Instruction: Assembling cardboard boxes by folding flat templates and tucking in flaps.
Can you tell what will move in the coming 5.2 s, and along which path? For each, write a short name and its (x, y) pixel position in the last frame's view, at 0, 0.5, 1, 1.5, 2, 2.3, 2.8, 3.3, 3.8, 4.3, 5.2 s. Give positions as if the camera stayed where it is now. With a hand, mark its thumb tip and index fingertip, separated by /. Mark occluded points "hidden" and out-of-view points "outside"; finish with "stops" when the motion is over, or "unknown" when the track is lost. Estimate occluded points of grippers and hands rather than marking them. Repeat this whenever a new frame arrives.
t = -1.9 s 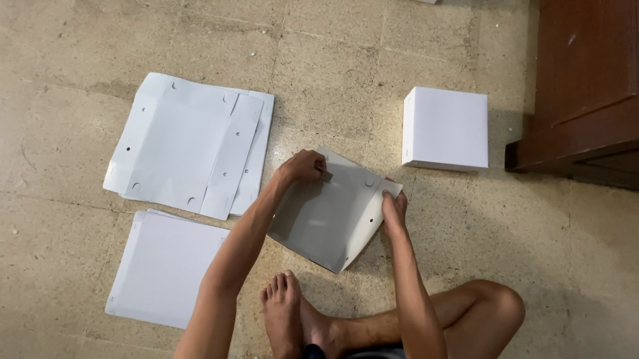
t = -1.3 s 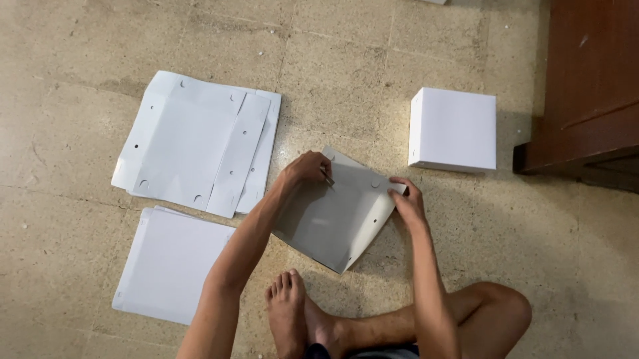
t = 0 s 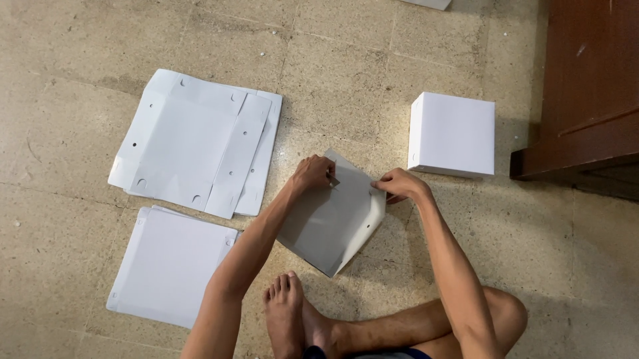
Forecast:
cardboard box base with grey inside: (330, 214) (326, 219) (311, 218) (307, 217) (319, 199) stops
left hand: (330, 178)/(332, 178) (341, 173)/(330, 174) (347, 182)/(351, 163) (351, 185)/(338, 176) (367, 203)/(361, 194) (356, 227)/(353, 220) (355, 227)/(348, 229) (349, 234)/(343, 240) (348, 236)/(342, 241) (342, 231)/(339, 237) (343, 230)/(340, 236)
right hand: (372, 185)/(379, 188) (367, 209)/(361, 210) (352, 229)/(353, 230) (350, 232)/(365, 229) (355, 231)/(363, 221) (356, 236)/(362, 217) (349, 243)/(358, 223) (349, 244)/(356, 226) (349, 244)/(352, 230) (356, 240)/(352, 241) (352, 237)/(348, 244)

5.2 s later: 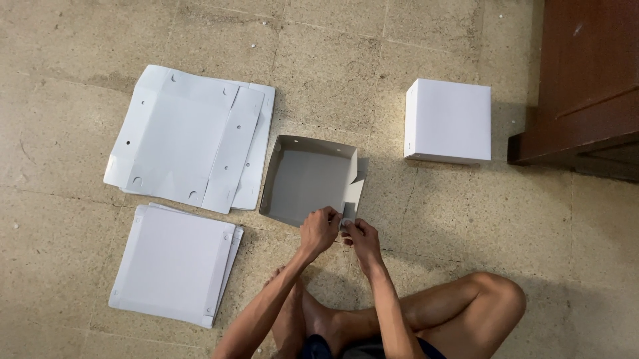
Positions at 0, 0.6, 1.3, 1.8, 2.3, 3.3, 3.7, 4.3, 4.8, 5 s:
cardboard box base with grey inside: (310, 182) (309, 182) (309, 180) (307, 182) (308, 184) (311, 201) (312, 201) (308, 202) stops
left hand: (337, 215)/(335, 221) (341, 221)/(342, 221) (344, 218)/(346, 217) (338, 216)/(344, 215) (333, 213)/(338, 213) (357, 171)/(348, 172) (352, 179)/(351, 175) (349, 177)/(348, 176) stops
right hand: (347, 222)/(343, 229) (347, 220)/(342, 227) (350, 220)/(345, 221) (344, 221)/(346, 219) (341, 222)/(345, 232) (346, 234)/(353, 238) (346, 232)/(354, 238) (357, 178)/(354, 181) (353, 179)/(353, 186) (353, 180)/(351, 187)

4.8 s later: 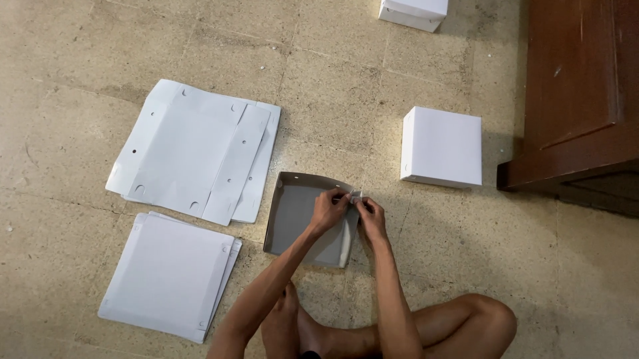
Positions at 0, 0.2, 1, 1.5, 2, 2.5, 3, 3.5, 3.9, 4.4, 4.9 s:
cardboard box base with grey inside: (310, 219) (308, 220) (307, 221) (306, 207) (314, 216) (317, 216) (320, 217) (320, 215) (319, 215) (320, 215) (321, 210)
left hand: (349, 197)/(349, 197) (350, 198)/(348, 198) (350, 203)/(350, 202) (351, 210)/(358, 200) (352, 211)/(356, 195) (291, 180)/(295, 165) (291, 176)/(300, 170) (289, 171)/(297, 171) (290, 168)/(300, 170) (262, 192)/(268, 177) (285, 243)/(283, 216)
right hand: (355, 199)/(354, 206) (355, 199)/(352, 206) (353, 200)/(352, 208) (360, 200)/(356, 209) (358, 195)/(360, 194) (358, 191)/(360, 190) (357, 188)/(350, 179) (367, 176)/(351, 181) (365, 174)/(351, 182) (385, 215)/(380, 197) (341, 251)/(351, 230)

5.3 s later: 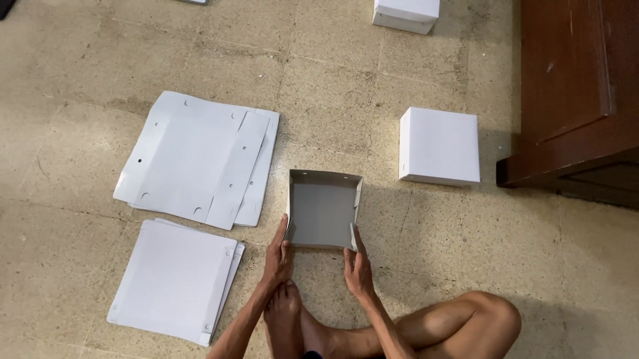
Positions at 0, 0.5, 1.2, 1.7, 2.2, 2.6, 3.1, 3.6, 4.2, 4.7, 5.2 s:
cardboard box base with grey inside: (323, 210) (333, 192) (344, 189) (344, 187) (344, 183) stops
left hand: (288, 241)/(288, 218) (292, 200)/(280, 186) (320, 223)/(311, 194) (314, 215)/(294, 188) (309, 215)/(301, 195) (308, 220)/(301, 200) (322, 259)/(303, 238) (305, 295)/(295, 277) (314, 299)/(305, 283) stops
right hand: (345, 251)/(355, 231) (337, 266)/(352, 245) (370, 231)/(372, 225) (367, 234)/(378, 220) (372, 232)/(376, 219) (363, 245)/(376, 229) (329, 254)/(338, 245) (233, 259)/(240, 224) (207, 269)/(218, 237) stops

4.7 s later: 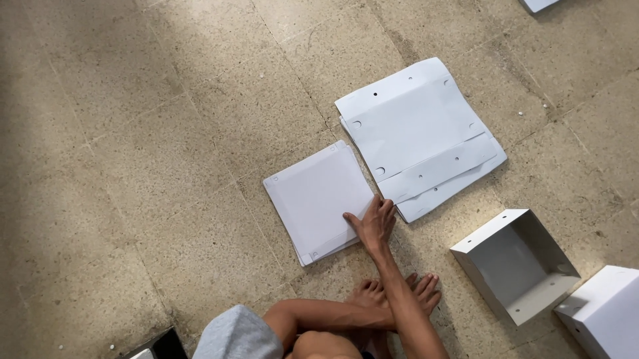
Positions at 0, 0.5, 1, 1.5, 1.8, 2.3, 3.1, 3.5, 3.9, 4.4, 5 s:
flat white and grey lid template: (321, 202) (321, 202) (318, 199) (317, 198) (322, 200) (321, 197) (320, 198) (318, 197) (316, 197) (269, 169) (337, 203)
left hand: (390, 318)/(393, 295) (390, 318)/(392, 294) (392, 309)/(391, 289) (406, 301)/(399, 292) (367, 224)/(359, 197) (383, 226)/(390, 208) (381, 223)/(380, 210) (374, 219)/(378, 194) (359, 222)/(364, 199) (252, 197)/(247, 174) (284, 179)/(297, 181)
right hand: (343, 214)/(374, 201) (342, 213)/(374, 201) (352, 210)/(368, 204) (369, 198)/(369, 194) (389, 186)/(371, 192) (393, 189)/(372, 194) (385, 213)/(379, 209) (380, 216)/(377, 210) (381, 214)/(379, 211) (377, 217)/(384, 210) (403, 210)/(400, 208)

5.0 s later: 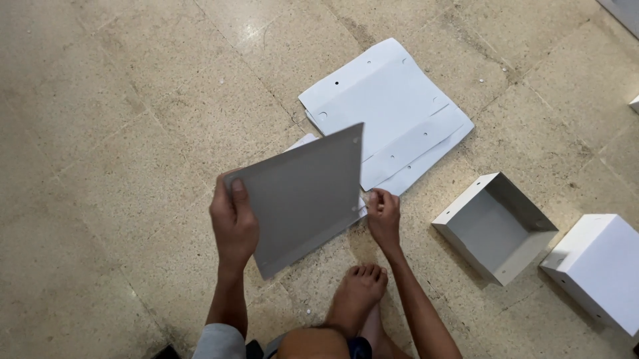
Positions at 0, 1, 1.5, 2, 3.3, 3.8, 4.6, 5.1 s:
cardboard box base with grey inside: (494, 227) (494, 227) (505, 208) (522, 196) stops
flat white and grey lid template: (300, 198) (461, 277) (474, 294) (450, 286) (448, 287) (436, 274) stops
left hand: (235, 183)/(251, 183) (437, 194)/(445, 197) (468, 221)/(468, 217) (458, 212)/(460, 198) (459, 245)/(468, 230) (495, 276)/(503, 273) (497, 278)/(505, 274) (503, 284)/(503, 282)
right hand: (374, 195)/(372, 192) (511, 304)/(517, 287) (522, 328)/(530, 316) (494, 313)/(496, 301) (500, 295)/(506, 295) (506, 292)/(500, 289) (505, 289)/(496, 288) (505, 289)/(496, 284)

